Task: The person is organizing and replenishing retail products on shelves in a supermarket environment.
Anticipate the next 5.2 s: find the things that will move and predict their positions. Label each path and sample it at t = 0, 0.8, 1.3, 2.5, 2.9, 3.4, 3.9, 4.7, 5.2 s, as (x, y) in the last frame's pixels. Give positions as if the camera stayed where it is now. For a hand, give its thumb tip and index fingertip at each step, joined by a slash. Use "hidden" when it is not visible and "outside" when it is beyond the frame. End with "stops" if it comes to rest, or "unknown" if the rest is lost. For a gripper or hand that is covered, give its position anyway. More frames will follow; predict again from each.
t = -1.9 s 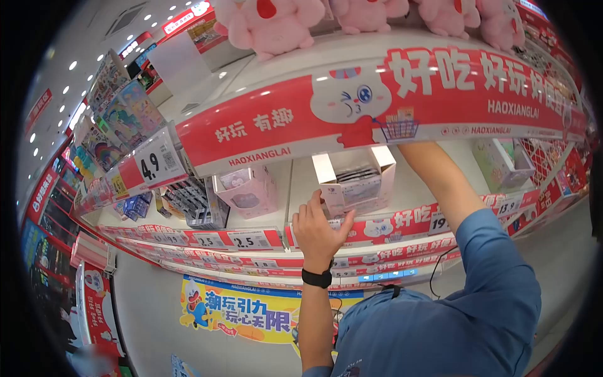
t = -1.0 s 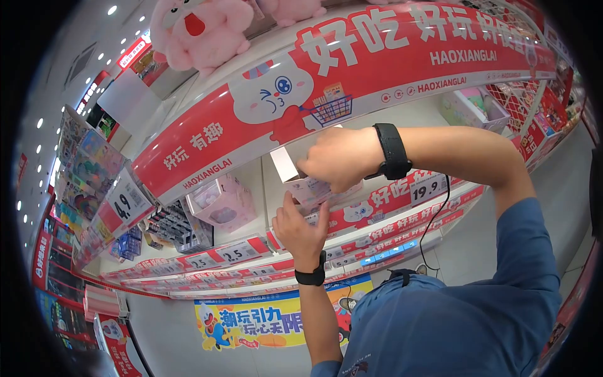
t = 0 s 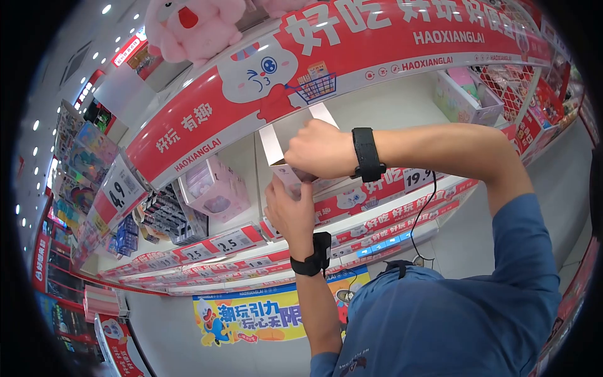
stack of pink card packets: (304, 174) (304, 155) (304, 158) (340, 143) (409, 167) (440, 209) (422, 162) (419, 167) (430, 179)
left hand: (307, 183)/(279, 174) (301, 181)/(282, 173) (304, 179)/(285, 175) (306, 179)/(294, 176) (288, 212)/(270, 194) (430, 249)/(430, 198) (415, 198)/(418, 180) (425, 199)/(414, 172) (428, 225)/(419, 188)
right hand: (314, 169)/(311, 161) (307, 149)/(294, 135) (306, 144)/(296, 135) (358, 145)/(342, 145) (435, 182)/(419, 172) (437, 213)/(419, 197) (419, 233)/(425, 187) (414, 205)/(415, 184) (414, 214)/(421, 189)

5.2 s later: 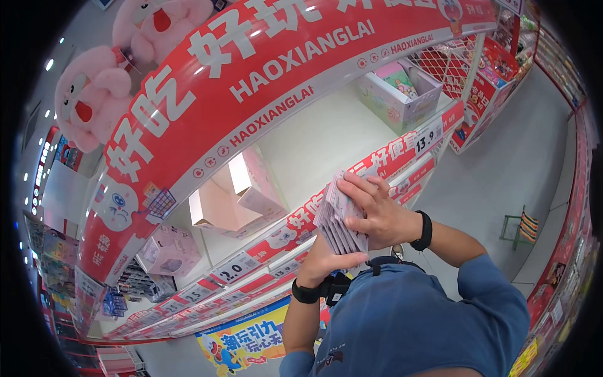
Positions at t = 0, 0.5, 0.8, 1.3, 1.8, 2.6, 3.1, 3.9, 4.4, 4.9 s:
stack of pink card packets: (340, 221) (325, 221) (330, 224) (325, 140) (317, 137) (314, 148) (314, 144) (334, 184) (310, 223) (322, 217)
left hand: (360, 255)/(351, 210) (351, 242)/(338, 205) (366, 241)/(328, 192) (353, 157)/(313, 117) (344, 162)/(314, 128) (344, 175)/(306, 142) (343, 171)/(323, 154) (361, 230)/(331, 178) (319, 259)/(319, 217) (323, 246)/(317, 214)
right hand: (348, 241)/(337, 228) (359, 271)/(336, 207) (372, 284)/(347, 169) (325, 189)/(306, 114) (313, 173)/(301, 113) (321, 176)/(295, 129) (317, 179)/(300, 132) (332, 235)/(329, 148) (322, 248)/(309, 214) (340, 214)/(328, 198)

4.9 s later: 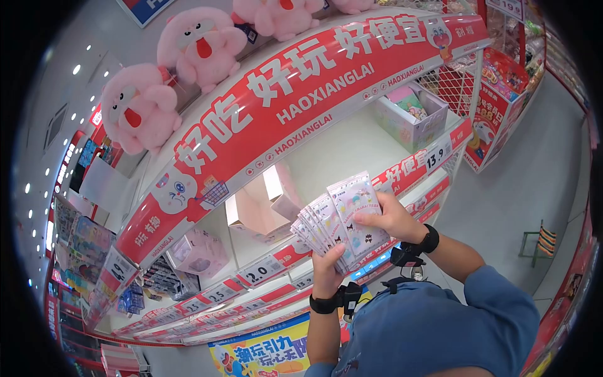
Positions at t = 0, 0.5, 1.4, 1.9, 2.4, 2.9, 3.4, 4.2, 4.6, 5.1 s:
stack of pink card packets: (341, 222) (339, 222) (350, 216) (357, 215) (364, 210) (353, 215) (348, 217) (356, 219) (357, 209) (351, 211)
left hand: (341, 247)/(337, 222) (327, 249)/(321, 223) (351, 238)/(337, 215) (356, 238)/(342, 214) (367, 233)/(354, 208) (360, 243)/(352, 215) (361, 241)/(353, 216) (359, 257)/(346, 220) (358, 233)/(343, 206) (335, 231)/(330, 215)
right hand: (356, 219)/(347, 206) (366, 212)/(357, 207) (373, 213)/(364, 205) (371, 217)/(365, 205) (378, 214)/(372, 197) (365, 221)/(364, 194) (360, 224)/(356, 197) (373, 232)/(367, 208) (380, 212)/(375, 199) (377, 206)/(373, 196)

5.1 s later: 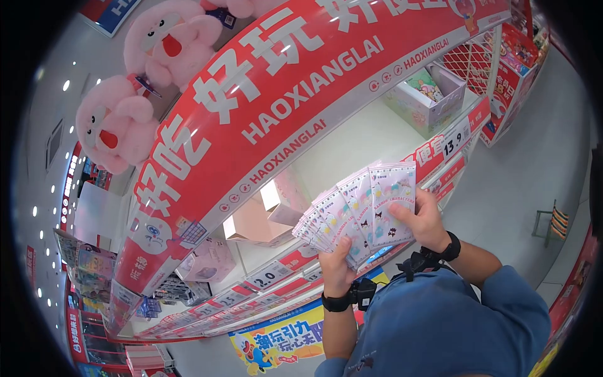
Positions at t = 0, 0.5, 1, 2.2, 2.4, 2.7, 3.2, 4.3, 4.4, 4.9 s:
stack of pink card packets: (360, 212) (365, 210) (364, 207) (395, 192) (397, 189) (387, 195) (395, 191) (360, 233) (349, 246) (353, 255)
left hand: (344, 236)/(338, 215) (358, 240)/(347, 213) (351, 239)/(345, 210) (367, 234)/(355, 196) (379, 217)/(361, 192) (366, 222)/(352, 195) (379, 218)/(365, 193) (339, 267)/(328, 247) (326, 280)/(316, 260) (358, 284)/(340, 256)
right hand: (390, 208)/(385, 195) (399, 202)/(392, 192) (399, 204)/(392, 191) (426, 195)/(414, 180) (426, 195)/(415, 180) (414, 203)/(406, 185) (419, 200)/(412, 181) (397, 223)/(388, 211) (386, 244)/(379, 228) (375, 266)/(373, 237)

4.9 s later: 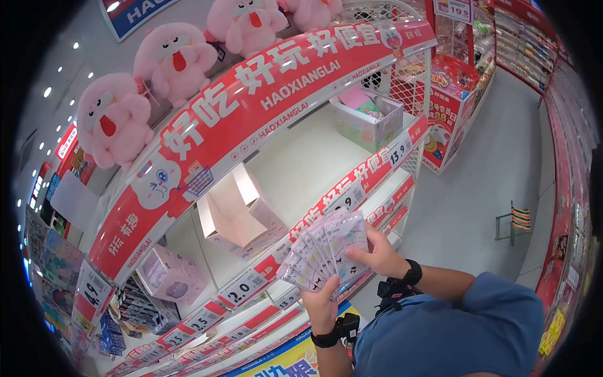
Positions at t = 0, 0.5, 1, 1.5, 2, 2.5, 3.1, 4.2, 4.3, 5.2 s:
stack of pink card packets: (325, 250) (358, 225) (336, 259) (342, 251) (359, 228) (355, 229) (350, 217) (353, 216) (354, 217) (359, 213)
left hand: (334, 277)/(312, 256) (377, 248)/(358, 229) (354, 272)/(324, 239) (360, 262)/(337, 233) (373, 246)/(355, 228) (366, 252)/(349, 231) (356, 236)/(337, 225) (358, 235)/(338, 225) (355, 240)/(338, 228) (348, 255)/(329, 240)
right hand: (347, 253)/(341, 231) (375, 234)/(366, 198) (439, 186)/(476, 120) (383, 211)/(374, 171) (379, 220)/(363, 211) (375, 227)/(363, 223) (378, 213)/(367, 214) (377, 210)/(367, 212) (378, 211)/(368, 211) (393, 193)/(382, 190)

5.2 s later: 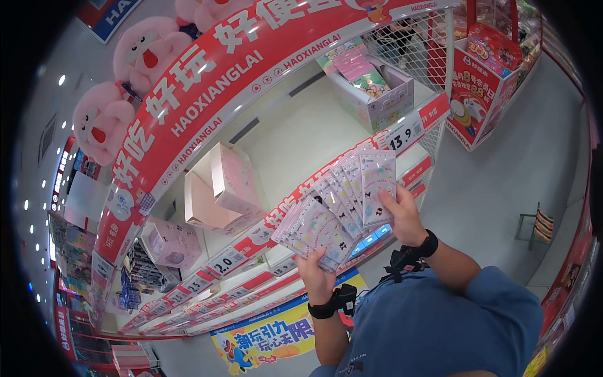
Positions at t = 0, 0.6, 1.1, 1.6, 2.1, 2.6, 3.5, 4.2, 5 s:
stack of pink card packets: (339, 207) (333, 211) (336, 207) (338, 206) (336, 209) (341, 207) (313, 237) (339, 247) (340, 247)
left hand: (319, 250)/(307, 228) (330, 236)/(315, 218) (333, 235)/(320, 217) (317, 245)/(314, 221) (329, 236)/(317, 218) (335, 241)/(323, 221) (326, 255)/(321, 239) (322, 250)/(339, 232) (352, 265)/(342, 232)
right hand: (381, 191)/(371, 184) (366, 204)/(357, 196) (370, 200)/(362, 192) (375, 196)/(367, 188) (372, 200)/(365, 191) (367, 207)/(359, 197) (353, 269)/(338, 209) (352, 275)/(324, 244) (357, 275)/(327, 263)

